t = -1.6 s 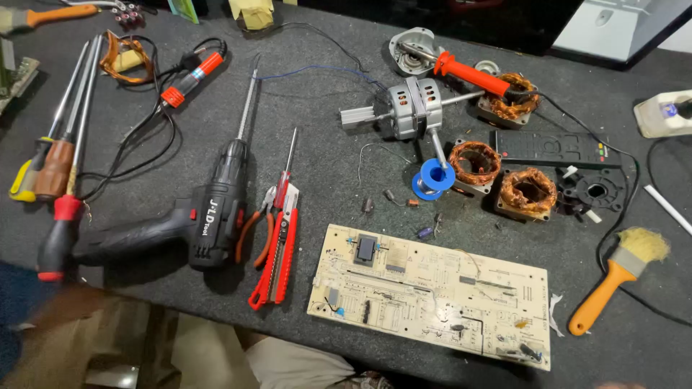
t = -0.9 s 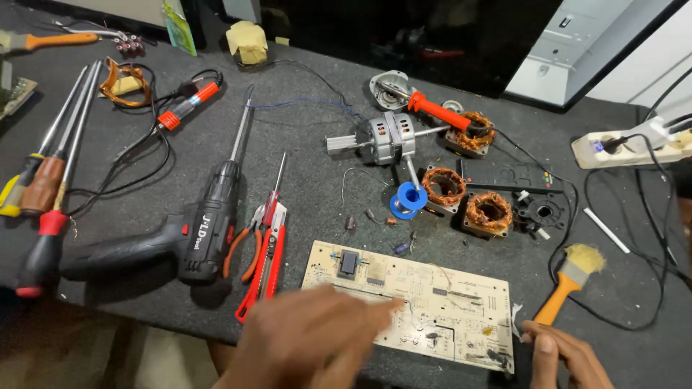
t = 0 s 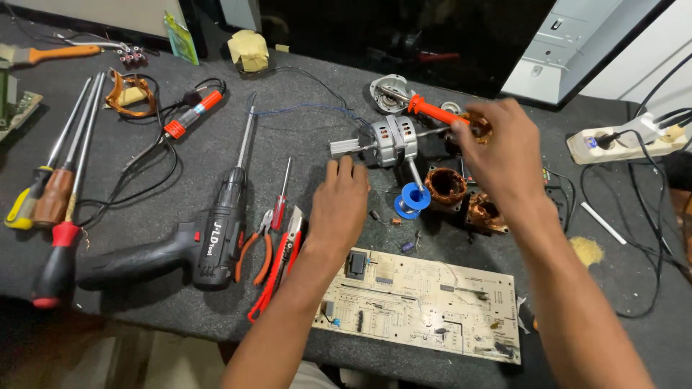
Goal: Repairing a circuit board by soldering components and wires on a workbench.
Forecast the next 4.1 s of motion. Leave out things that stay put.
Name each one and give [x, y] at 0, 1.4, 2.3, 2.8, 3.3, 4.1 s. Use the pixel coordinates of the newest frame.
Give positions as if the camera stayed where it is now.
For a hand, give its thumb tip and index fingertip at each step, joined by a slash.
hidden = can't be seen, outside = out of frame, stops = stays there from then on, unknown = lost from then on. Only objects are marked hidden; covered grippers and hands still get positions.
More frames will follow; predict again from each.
orange-red soldering iron: [426, 109] [540, 299] [623, 289] [558, 296] [568, 303] [564, 308]
thin silver solder wire: [355, 178] [355, 178] [355, 178] [360, 187] [351, 183] [346, 189]
left hand: [361, 182]/[360, 178] [545, 313]/[545, 294] [437, 313]/[437, 307] [361, 212]/[359, 207] [349, 202]/[345, 190] [332, 196]/[333, 187]
right hand: [456, 124]/[467, 111] [554, 347]/[569, 353] [653, 314]/[634, 286] [583, 303]/[562, 291] [604, 322]/[577, 295] [594, 330]/[572, 300]

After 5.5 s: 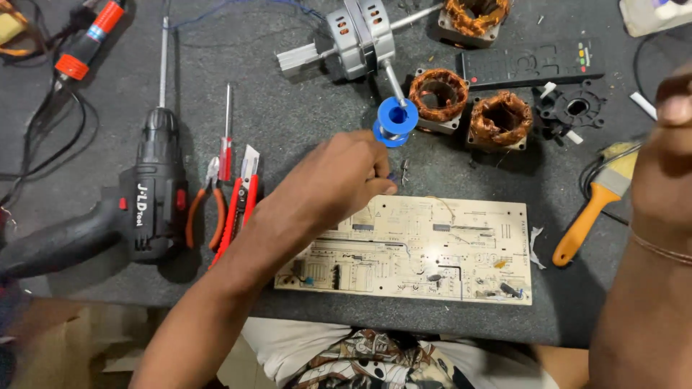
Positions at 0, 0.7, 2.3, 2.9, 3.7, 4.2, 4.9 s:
orange-red soldering iron: hidden [656, 94] hidden hidden [478, 171] [491, 156] [500, 145]
dark blue capacitor: hidden [423, 185] [435, 223] [439, 193] [438, 198] [446, 183] [456, 173]
thin silver solder wire: hidden [410, 141] [407, 151] [408, 148] hidden hidden [375, 147]
left hand: [393, 187]/[379, 186] [419, 187]/[415, 198] [434, 234]/[440, 218] [438, 204]/[446, 189] [435, 218]/[435, 201] [433, 196]/[427, 190] [435, 185]/[427, 180]
right hand: [674, 107]/[664, 105] [684, 128]/[666, 127] unknown

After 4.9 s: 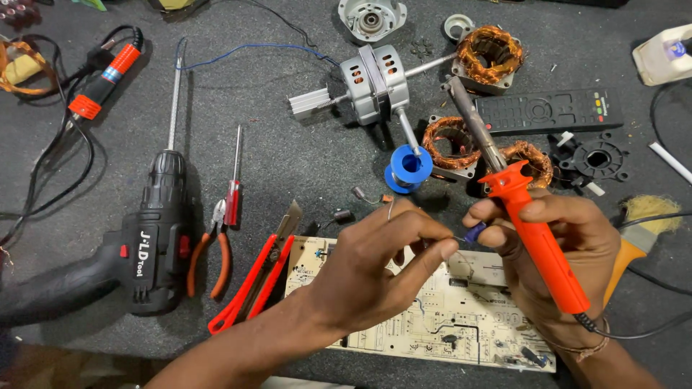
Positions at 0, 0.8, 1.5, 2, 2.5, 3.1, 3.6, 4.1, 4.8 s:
orange-red soldering iron: [519, 203] [495, 224] [492, 215] [501, 210] [481, 221] [475, 237] [506, 209] [502, 213] [541, 193]
dark blue capacitor: [475, 232] [458, 240] [458, 239] [469, 235] [461, 246] [452, 260] [415, 277] [393, 285] [355, 340]
thin silver solder wire: [390, 209] [394, 208] [394, 214] [393, 208] [376, 222] [357, 239] stops
left hand: [453, 248]/[445, 243] [445, 250]/[425, 262] [451, 254]/[445, 249] [450, 256]/[454, 252] [454, 260]/[450, 242] [445, 269]/[438, 262] [406, 294]/[401, 290] [400, 303]/[378, 302] [362, 343]/[358, 325]
right hand: [498, 237]/[527, 214] [469, 256]/[491, 238] [472, 250]/[491, 217] [479, 248]/[499, 212] [480, 259]/[482, 226] [477, 276]/[479, 245] [488, 239]/[508, 212] [491, 236]/[506, 214] [544, 226]/[530, 201]

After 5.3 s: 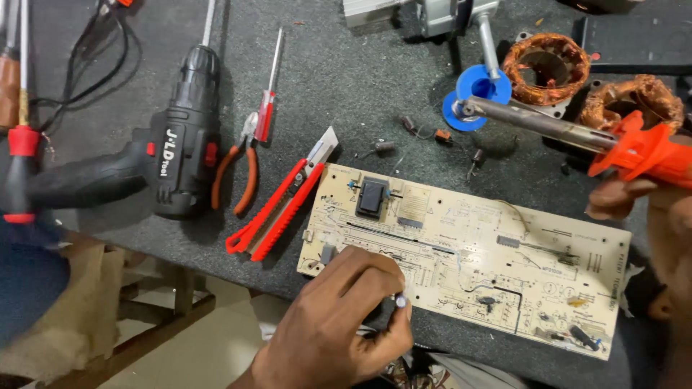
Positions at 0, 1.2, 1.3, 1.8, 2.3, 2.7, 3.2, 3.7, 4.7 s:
orange-red soldering iron: [660, 160] [654, 136] [651, 136] [546, 179] [514, 223] [532, 236] [579, 219] [546, 200] [546, 192]
dark blue capacitor: [401, 301] [452, 285] [455, 284] [477, 245] [483, 247] [496, 250] [517, 238] [510, 251] [516, 257]
left hand: [406, 298]/[397, 291] [459, 300]/[460, 270] [462, 299]/[464, 267] [480, 262]/[447, 225] [466, 264]/[443, 237] [470, 259]/[444, 237] [489, 260]/[484, 214] [485, 272]/[481, 267] [498, 284]/[492, 293]
right hand: [676, 208]/[628, 185] outside/[679, 125] outside/[680, 126] [498, 292]/[566, 185] [506, 269]/[525, 235] [541, 303]/[530, 249] [524, 270]/[559, 239] [523, 256]/[572, 203] [529, 259]/[575, 192]

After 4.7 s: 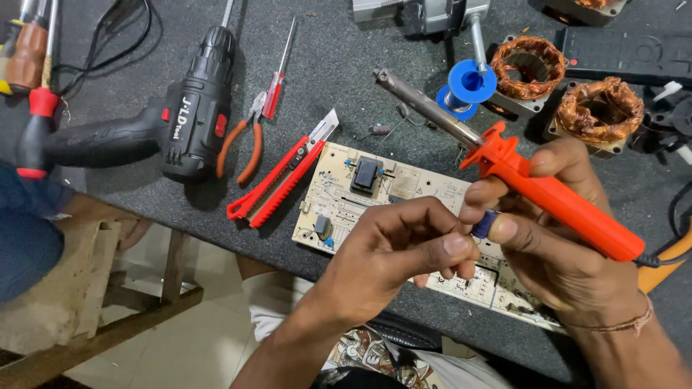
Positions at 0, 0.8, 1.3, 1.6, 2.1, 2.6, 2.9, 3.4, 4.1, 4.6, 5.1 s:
orange-red soldering iron: [512, 171] [515, 181] [497, 192] [508, 191] [495, 218] [484, 193] [489, 183] [513, 152] [504, 156] stops
dark blue capacitor: [483, 225] [473, 227] [465, 236] [474, 240] [461, 239] [443, 202] [439, 195] [448, 249] [443, 268] [444, 279] [445, 283]
left hand: [464, 242]/[460, 254] [471, 244]/[465, 226] [455, 251]/[452, 235] [465, 258]/[461, 238] [458, 250]/[448, 237] [456, 223]/[435, 198] [452, 213]/[442, 187] [448, 261]/[448, 245] [450, 282]/[452, 259] [443, 283]/[458, 272] [443, 281]/[460, 274]
right hand: [497, 232]/[537, 171] [484, 236]/[534, 187] [476, 246]/[508, 195] [485, 246]/[520, 194] [517, 275]/[500, 233] [467, 242]/[495, 203] [467, 232]/[498, 190] [496, 206]/[521, 158] [483, 205]/[509, 164] stops

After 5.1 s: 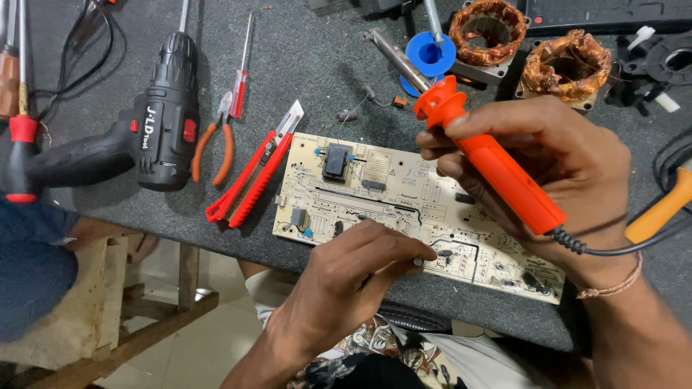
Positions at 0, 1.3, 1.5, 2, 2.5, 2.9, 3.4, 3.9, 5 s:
dark blue capacitor: [416, 261] [413, 261] [414, 264] [410, 268] [406, 273] [403, 276] [403, 277] hidden [421, 271]
left hand: [416, 260]/[429, 251] [424, 268]/[427, 259] [423, 269]/[425, 262] [434, 270]/[423, 265] [414, 248]/[404, 268] [415, 256]/[406, 268] [410, 252]/[399, 270] [410, 269]/[407, 273] [435, 277]/[437, 256]
right hand: [443, 174]/[461, 130] [447, 189]/[463, 134] [449, 180]/[460, 134] [450, 173]/[463, 133] [446, 171]/[463, 131] [450, 178]/[463, 134] [444, 172]/[461, 135] stops

